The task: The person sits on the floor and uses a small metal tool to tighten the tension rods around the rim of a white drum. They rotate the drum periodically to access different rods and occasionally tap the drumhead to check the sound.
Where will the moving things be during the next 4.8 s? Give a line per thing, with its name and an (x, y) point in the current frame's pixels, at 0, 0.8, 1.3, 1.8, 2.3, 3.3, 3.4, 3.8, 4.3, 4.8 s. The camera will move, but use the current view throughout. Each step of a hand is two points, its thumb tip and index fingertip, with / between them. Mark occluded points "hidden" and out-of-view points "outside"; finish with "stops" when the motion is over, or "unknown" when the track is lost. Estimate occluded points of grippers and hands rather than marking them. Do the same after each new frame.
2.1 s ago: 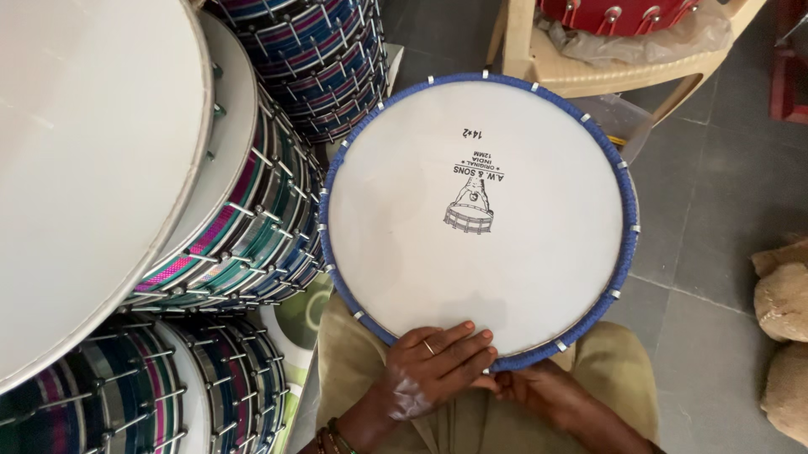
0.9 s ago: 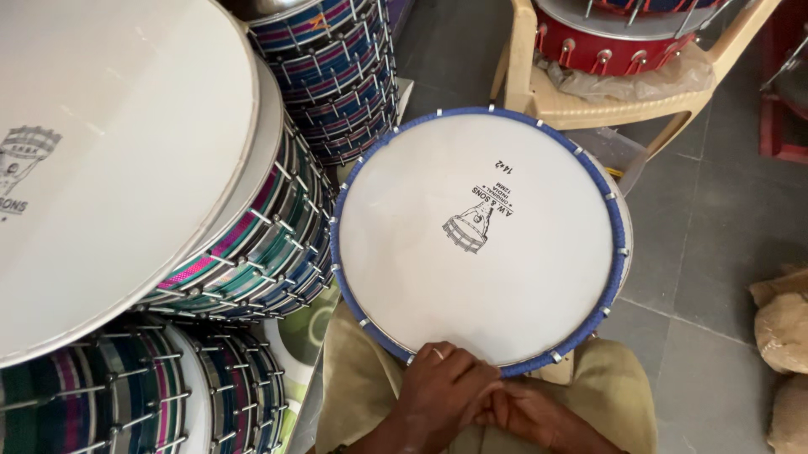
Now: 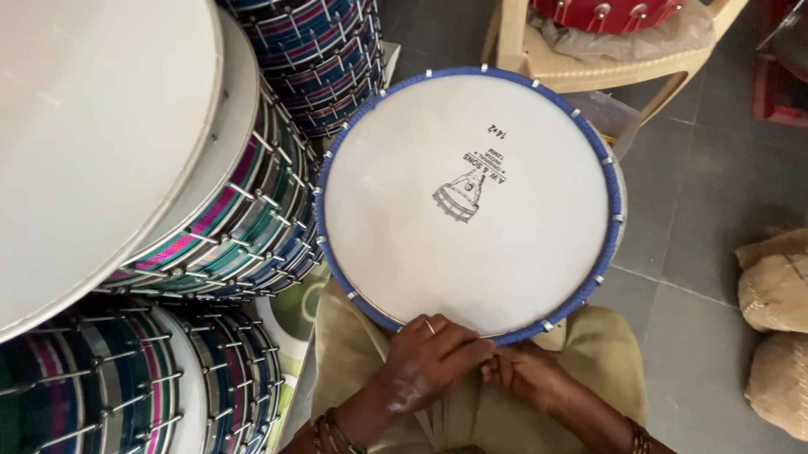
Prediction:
white drum with blue rim: (470, 207) (454, 218) (464, 219) (480, 223) (477, 222) (475, 216) (472, 216) (460, 222) (466, 224) (467, 225)
left hand: (476, 359)/(487, 344) (527, 352)/(522, 341) (497, 364)/(480, 348) (505, 367)/(491, 350) (503, 368)/(489, 352) (499, 367)/(487, 349) (501, 372)/(488, 347) (546, 367)/(540, 338) (567, 350)/(548, 337) (570, 348)/(549, 334)
right hand: (492, 341)/(484, 345) (516, 342)/(503, 358) (479, 352)/(459, 348) (491, 368)/(470, 363) (491, 363)/(474, 362) (489, 360)/(476, 364) (493, 359)/(478, 361) (539, 340)/(527, 343) (540, 344)/(531, 346) (546, 350)/(531, 352)

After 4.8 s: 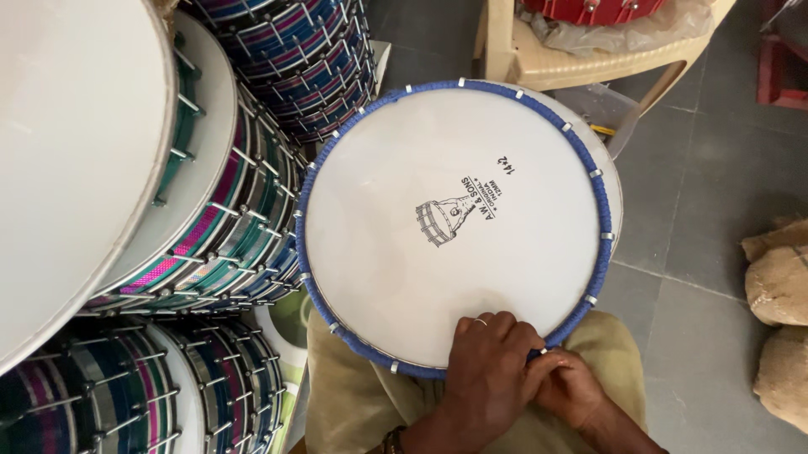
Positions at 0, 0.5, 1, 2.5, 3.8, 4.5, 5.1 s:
left hand: (558, 360)/(536, 346) (560, 362)/(538, 347) (557, 360)/(537, 346) (561, 361)/(538, 351) (497, 366)/(484, 346) (450, 372)/(431, 356) (488, 371)/(472, 354)
right hand: (543, 351)/(528, 354) (536, 350)/(520, 351) (538, 349)/(534, 350) (539, 350)/(524, 346) (540, 325)/(534, 329) (491, 365)/(483, 364) (482, 371)/(471, 360)

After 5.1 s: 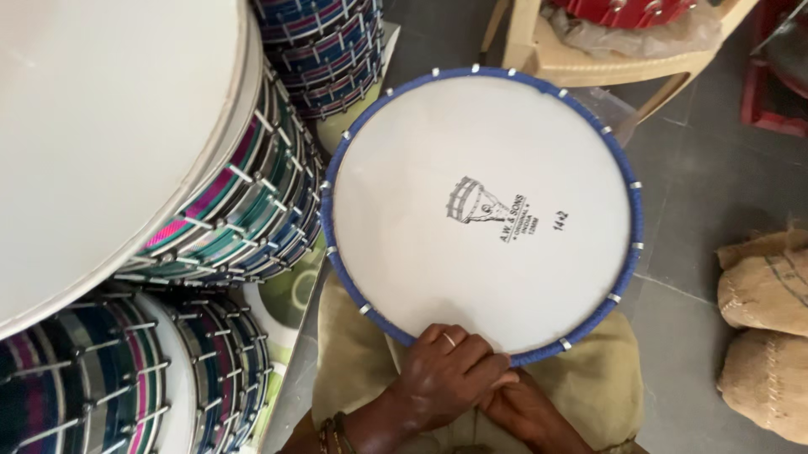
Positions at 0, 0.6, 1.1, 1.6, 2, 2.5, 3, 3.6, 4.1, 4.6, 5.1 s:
white drum with blue rim: (482, 217) (484, 216) (485, 218) (481, 211) (482, 205) (483, 209) (480, 207) (462, 207) (477, 212) stops
left hand: (513, 379)/(497, 360) (517, 381)/(501, 363) (517, 386)/(502, 367) (459, 354)/(444, 348) (505, 380)/(498, 366) (506, 370)/(490, 355) (505, 371)/(488, 354) (555, 353)/(537, 339) (523, 371)/(509, 356) stops
right hand: (486, 371)/(475, 359) (487, 376)/(478, 359) (489, 364)/(477, 359) (506, 369)/(486, 360) (496, 361)/(474, 351) (481, 357)/(469, 349) (490, 355)/(475, 352) (517, 338)/(514, 327) (489, 364)/(483, 353) stops

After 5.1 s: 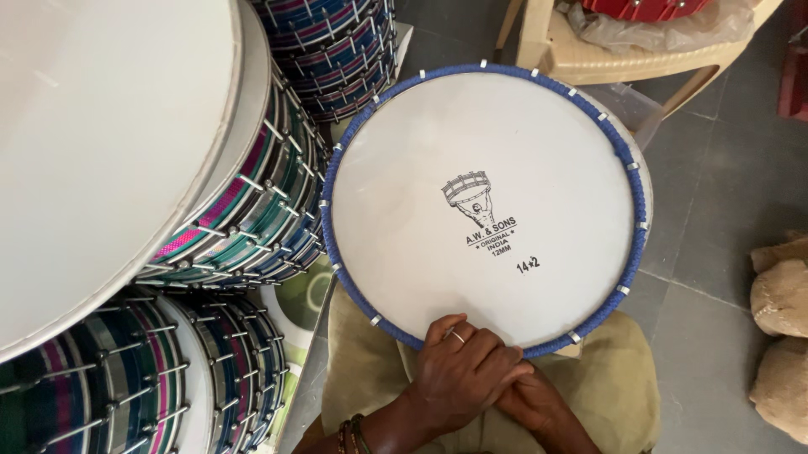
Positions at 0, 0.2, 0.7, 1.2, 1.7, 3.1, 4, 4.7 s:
white drum with blue rim: (484, 212) (479, 209) (478, 210) (470, 205) (470, 208) (476, 202) (479, 199) (482, 195)
left hand: (526, 367)/(509, 356) (525, 363)/(509, 355) (493, 358)/(463, 342) (505, 367)/(498, 343) (504, 371)/(492, 348) (505, 372)/(494, 343) (498, 355)/(494, 336) (503, 354)/(497, 334)
right hand: (497, 365)/(483, 352) (495, 369)/(484, 352) (541, 365)/(508, 360) (500, 355)/(478, 368) (489, 362)/(475, 365) (497, 347)/(483, 345) (497, 344)/(488, 337) (491, 343)/(491, 346)

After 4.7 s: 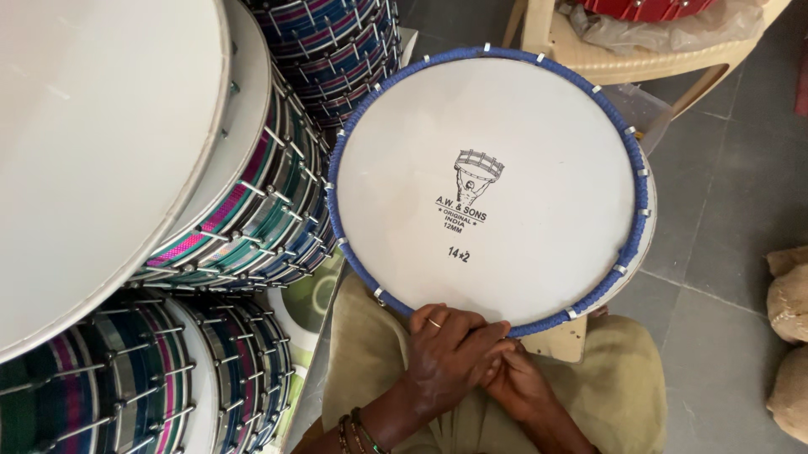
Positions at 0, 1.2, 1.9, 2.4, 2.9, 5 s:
left hand: (508, 347)/(501, 326) (503, 341)/(495, 322) (503, 341)/(494, 321) (502, 339)/(493, 319) (496, 342)/(478, 337) (544, 330)/(560, 323)
right hand: (499, 341)/(499, 345) (493, 331)/(483, 336) (496, 334)/(481, 332) (495, 329)/(482, 330) (480, 345)/(466, 350) unknown

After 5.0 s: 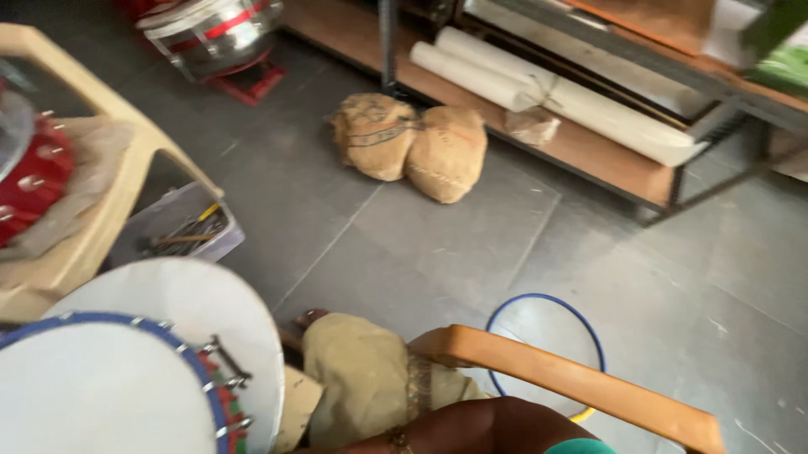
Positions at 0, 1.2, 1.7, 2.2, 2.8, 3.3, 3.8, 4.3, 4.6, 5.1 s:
white drum with blue rim: (107, 410) (144, 435) (159, 430) (179, 396) (174, 387) (162, 393) (93, 445) (148, 404) (161, 388) (169, 384)
left hand: (299, 401)/(298, 384) outside outside outside outside outside outside outside stops

